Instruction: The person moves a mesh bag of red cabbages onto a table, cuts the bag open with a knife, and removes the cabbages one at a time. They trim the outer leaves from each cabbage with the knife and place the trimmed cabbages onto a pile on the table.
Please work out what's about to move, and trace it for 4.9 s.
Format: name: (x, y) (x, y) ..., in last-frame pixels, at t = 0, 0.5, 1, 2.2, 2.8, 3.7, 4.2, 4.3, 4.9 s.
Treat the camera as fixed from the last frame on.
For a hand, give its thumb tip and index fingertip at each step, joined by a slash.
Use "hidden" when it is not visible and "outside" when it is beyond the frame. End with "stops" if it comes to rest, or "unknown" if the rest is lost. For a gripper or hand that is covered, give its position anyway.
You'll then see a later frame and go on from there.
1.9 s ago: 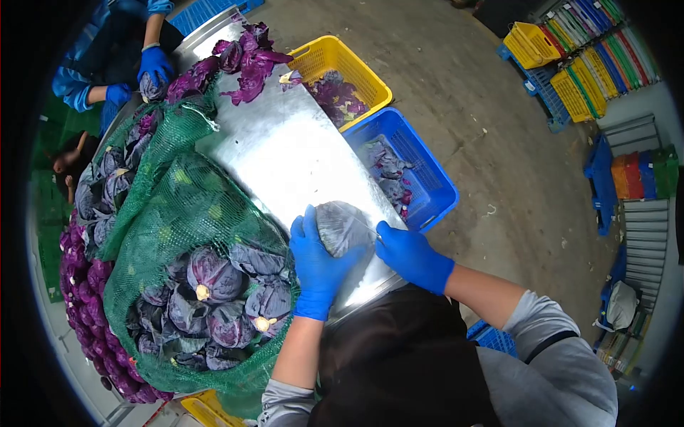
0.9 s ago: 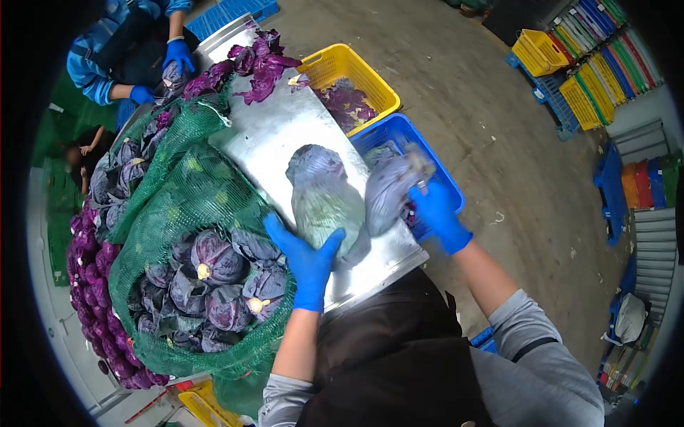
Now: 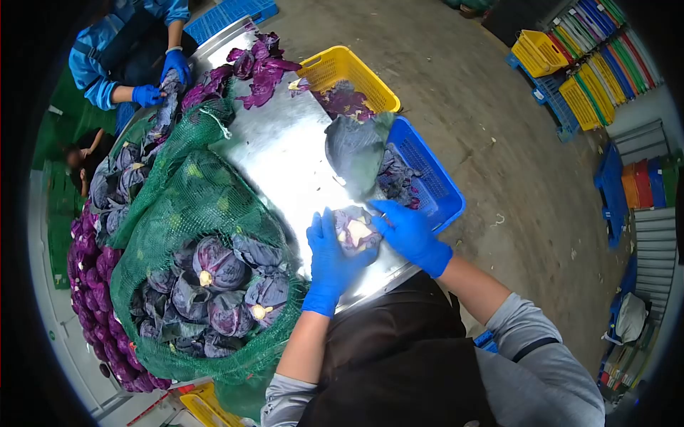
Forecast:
red cabbage: (354, 232) (345, 243) (353, 239) (344, 247) (342, 244) (335, 244) (349, 232) stops
small knife: hidden hidden hidden (394, 166) hidden hidden (349, 217) (346, 218) (338, 221)
purple cabbage leaf: hidden (357, 211) (355, 186) (381, 169) (371, 181) (358, 176) stops
cupped purple-grey cabbage leaf: hidden hidden hidden (311, 237) (311, 229) (313, 232) (309, 217) stops
left hand: (373, 251)/(328, 212) (356, 263)/(318, 225) (353, 258)/(331, 233) (365, 271)/(316, 234) (362, 262)/(316, 230) (337, 245)/(309, 222) (372, 244)/(321, 212) (375, 243)/(327, 209) (377, 246)/(337, 215)
right hand: (374, 223)/(377, 192) (369, 201)/(369, 197) (362, 245)/(364, 212) (381, 177)/(385, 167) (369, 221)/(373, 208) (397, 227)/(395, 209) (370, 233)/(375, 194) (370, 232)/(370, 197) (365, 218)/(362, 193)

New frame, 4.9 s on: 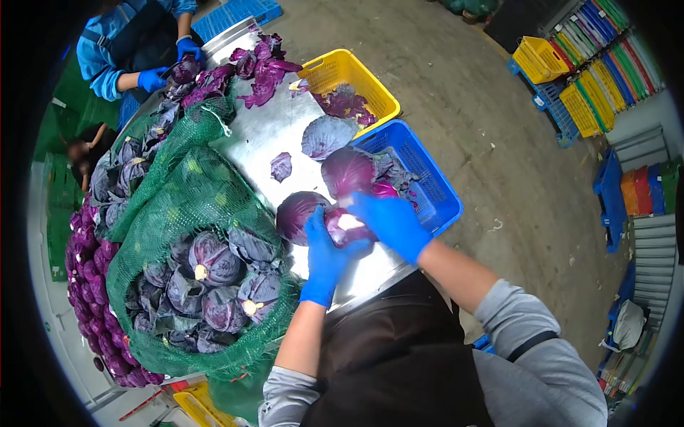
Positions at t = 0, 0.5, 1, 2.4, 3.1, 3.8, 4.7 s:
red cabbage: (347, 228) (343, 249) (339, 245) (351, 266) (335, 256) (335, 251) (334, 267)
small knife: (332, 218) (324, 220) (327, 231) hidden (328, 240) (320, 232) (335, 227)
left hand: (370, 244)/(332, 213) (365, 272)/(325, 228) (355, 273)/(312, 231) (371, 289)/(328, 255) (355, 271)/(317, 242) (342, 260)/(317, 230) (344, 273)/(301, 255)
right hand: (359, 216)/(357, 191) (339, 242)/(332, 227) (347, 254)/(350, 214) (370, 239)/(372, 202) (358, 259)/(351, 236) (360, 252)/(343, 228) (351, 239)/(349, 231)

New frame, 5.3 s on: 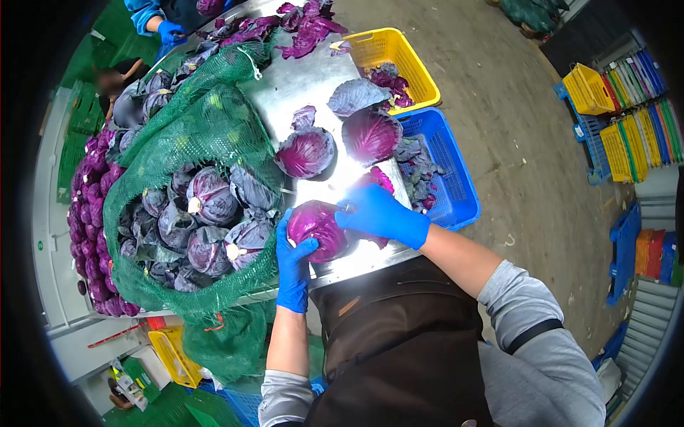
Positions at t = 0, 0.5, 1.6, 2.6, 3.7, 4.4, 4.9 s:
red cabbage: (317, 231) (326, 222) (328, 215) (297, 209) (176, 305) (110, 312) (91, 309)
small knife: (310, 197) hidden (384, 187) (403, 133) (362, 110) (180, 200) (232, 178)
purple cabbage leaf: (371, 136) (371, 136) (371, 136) (371, 136) (387, 98) hidden hidden
left hand: (314, 242)/(293, 210) (302, 242)/(308, 209) (332, 255)/(293, 185) (258, 225)/(287, 193) (163, 333)/(161, 297) (109, 336)/(108, 314) (88, 324)/(91, 313)
right hand: (342, 221)/(344, 215) (353, 242)/(343, 201) (376, 209)/(353, 173) (413, 168)/(409, 155) (358, 134)/(356, 133) (185, 225)/(190, 224) (236, 203)/(238, 201)

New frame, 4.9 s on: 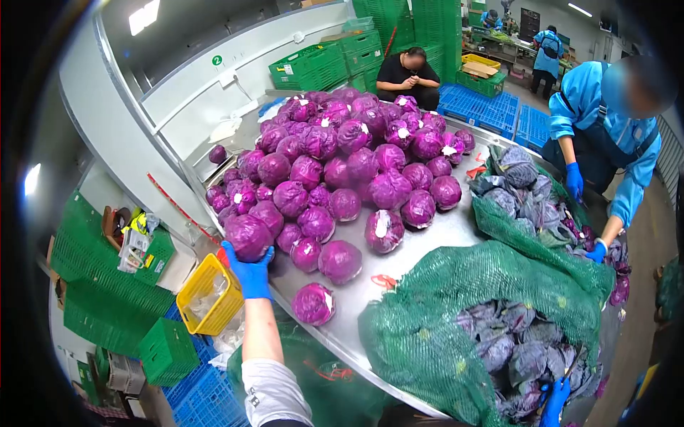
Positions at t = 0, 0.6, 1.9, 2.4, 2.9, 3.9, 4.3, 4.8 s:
red cabbage: (248, 237) (245, 178) hidden hidden hidden hidden hidden hidden
red cabbage: (546, 410) (546, 410) (546, 410) (546, 410) (563, 411) (590, 409) (594, 408) (581, 408)
small knife: (572, 365) (571, 355) (568, 358) (572, 393) (577, 403) (584, 417) (583, 408) (608, 409)
left hand: (222, 244)/(237, 233) (229, 180)/(230, 181) (501, 343)/(516, 321) outside/(550, 419) (565, 420)/(560, 406) (588, 419)/(599, 394) (593, 420)/(600, 395) (579, 416)/(589, 395)
right hand: (558, 380)/(557, 378) (553, 372)/(552, 367) (548, 373)/(552, 375) (571, 393)/(568, 388) outside/(575, 401) outside/(580, 426) (575, 422)/(578, 418) (600, 418)/(608, 409)

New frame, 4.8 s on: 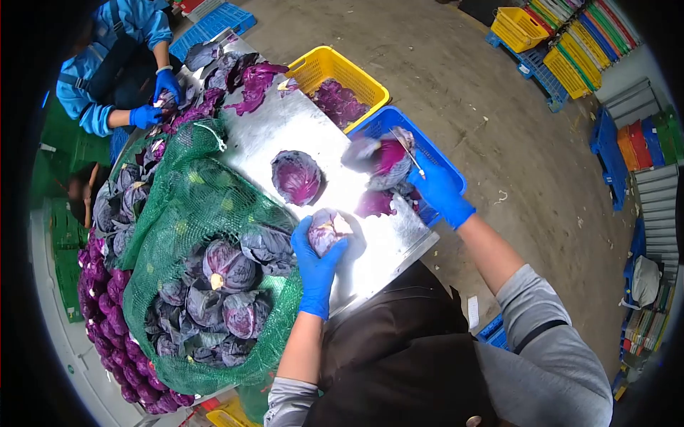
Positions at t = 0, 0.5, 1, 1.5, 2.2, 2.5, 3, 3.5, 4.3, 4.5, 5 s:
red cabbage: (330, 233) (341, 225) (346, 217) (350, 226) (342, 213) (349, 224) (347, 225) (352, 219) (356, 211) (357, 219) (354, 218)
small knife: (410, 156) hidden hidden hidden (334, 210) (348, 179) (365, 205) (380, 205) (351, 177) (344, 171) (337, 196)
left hand: (339, 244)/(308, 220) (317, 275)/(309, 243) (362, 236)/(320, 204) (360, 248)/(327, 208) (331, 200)/(343, 201) (368, 247)/(329, 209) (361, 249)/(322, 206) (365, 242)/(319, 211) (382, 217)/(356, 195) (373, 240)/(333, 211) (381, 233)/(330, 203)
right hand: (413, 178)/(411, 156) (348, 230)/(347, 207) (352, 190)/(349, 187) (362, 213)/(364, 189) (360, 220)/(357, 197) (352, 188)/(353, 183) (366, 216)/(359, 200) (368, 217)/(368, 188) (357, 196)/(356, 182) (358, 184)/(362, 175) (362, 213)/(351, 193)

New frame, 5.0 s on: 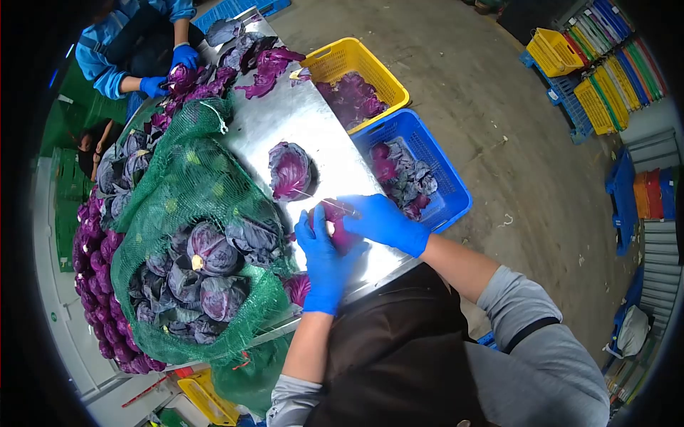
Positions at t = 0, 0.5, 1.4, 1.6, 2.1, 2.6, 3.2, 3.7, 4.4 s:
red cabbage: (337, 226) (296, 228) (320, 220) (319, 208) (320, 205) (337, 223) (319, 236) (325, 239) (315, 242)
small knife: (324, 201) (367, 137) (346, 204) (339, 190) (310, 200) hidden hidden (323, 180) (315, 166)
left hand: (363, 246)/(314, 207) (275, 235)/(294, 213) (325, 234)/(285, 211) (351, 221)/(302, 195) (347, 217)/(306, 191) (361, 241)/(311, 209) (350, 245)/(293, 224) (335, 260)/(298, 224) (292, 253)/(303, 226)
right hand: (346, 223)/(339, 200) (380, 170)/(376, 154) (339, 220)/(341, 200) (344, 207)/(352, 174) (343, 209)/(331, 182) (346, 158)/(345, 159) (352, 232)/(351, 221) (342, 219)/(351, 225) (343, 212)/(336, 176)

